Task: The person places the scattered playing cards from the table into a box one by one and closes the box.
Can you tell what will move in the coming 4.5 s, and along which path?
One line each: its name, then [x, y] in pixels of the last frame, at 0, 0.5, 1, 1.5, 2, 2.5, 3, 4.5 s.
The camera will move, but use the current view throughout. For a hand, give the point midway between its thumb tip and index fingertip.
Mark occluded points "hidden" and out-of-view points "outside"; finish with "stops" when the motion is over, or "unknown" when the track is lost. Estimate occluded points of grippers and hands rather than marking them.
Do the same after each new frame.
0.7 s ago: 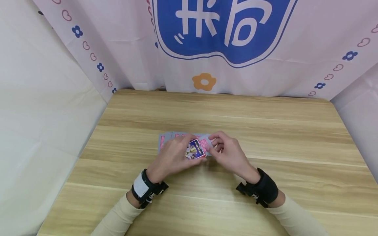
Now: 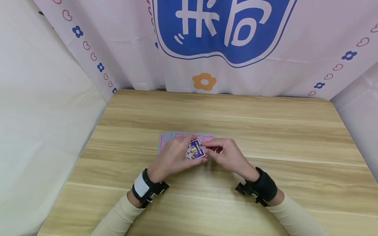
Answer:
pink-backed playing card: [208, 142] [208, 142] [209, 144] [212, 147] [213, 135] [210, 135] [202, 139] hidden
left hand: [196, 149] [195, 149] [193, 147] stops
right hand: [198, 148] [197, 147] [206, 140] [209, 145] [208, 129] [207, 129] [199, 133] [193, 143]

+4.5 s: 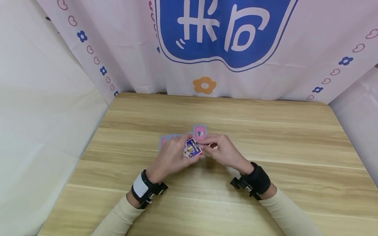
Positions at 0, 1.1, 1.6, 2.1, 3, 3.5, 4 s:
pink-backed playing card: [200, 134] [205, 136] [215, 127] [209, 132] [203, 139] [199, 141] hidden
right hand: [194, 145] [198, 134] [206, 123] [201, 127] [202, 134] [195, 140] [193, 145]

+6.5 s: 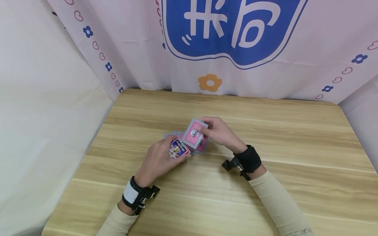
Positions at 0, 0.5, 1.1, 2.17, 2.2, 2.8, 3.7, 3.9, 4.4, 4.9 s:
pink-backed playing card: [195, 133] [192, 134] [183, 141] hidden hidden hidden hidden hidden hidden hidden
pink-backed playing card: [201, 144] [201, 144] hidden hidden hidden [201, 142] [198, 135] [197, 135] [193, 136] [185, 141]
right hand: [190, 127] [189, 130] [184, 137] [181, 143] [182, 142] [196, 138] [196, 129] [194, 130] [191, 132] [186, 135]

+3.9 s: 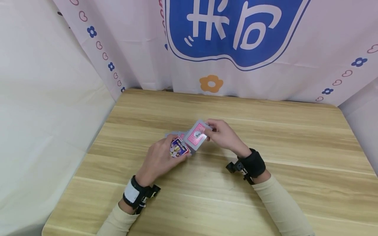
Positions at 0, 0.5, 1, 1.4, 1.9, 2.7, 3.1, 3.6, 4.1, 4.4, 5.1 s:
pink-backed playing card: [198, 134] [194, 135] [186, 141] [184, 142] hidden hidden hidden hidden hidden hidden hidden
pink-backed playing card: [192, 140] [192, 140] [192, 140] [192, 140] [192, 140] [192, 140] [194, 141] [195, 138] [196, 132] [193, 134] [184, 140]
right hand: [196, 129] [192, 132] [187, 135] [184, 140] [180, 145] [192, 136] [194, 140] [194, 137] [194, 126] [191, 128] [184, 135]

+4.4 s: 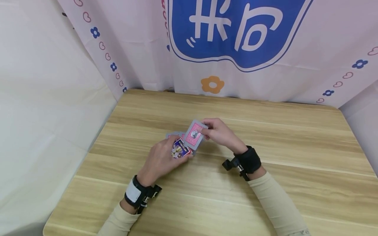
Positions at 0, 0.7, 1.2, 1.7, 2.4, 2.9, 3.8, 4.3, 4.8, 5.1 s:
pink-backed playing card: [195, 134] [186, 140] [184, 142] hidden hidden hidden hidden hidden hidden hidden
right hand: [192, 129] [186, 135] [183, 141] [182, 145] [193, 143] [196, 144] [195, 142] [193, 129] [190, 129] [186, 135]

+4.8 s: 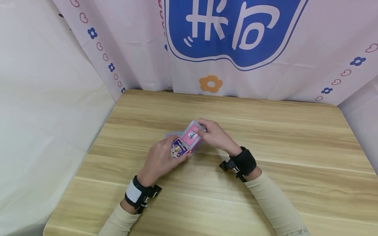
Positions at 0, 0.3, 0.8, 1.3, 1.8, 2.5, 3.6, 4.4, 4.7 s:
pink-backed playing card: [193, 135] [188, 139] [184, 141] hidden hidden hidden hidden hidden hidden
pink-backed playing card: hidden hidden hidden hidden [193, 146] [195, 144] [194, 135] [184, 142] hidden
right hand: [189, 129] [184, 135] [182, 141] [181, 145] [182, 139] [194, 145] [187, 134] [182, 141] [180, 144]

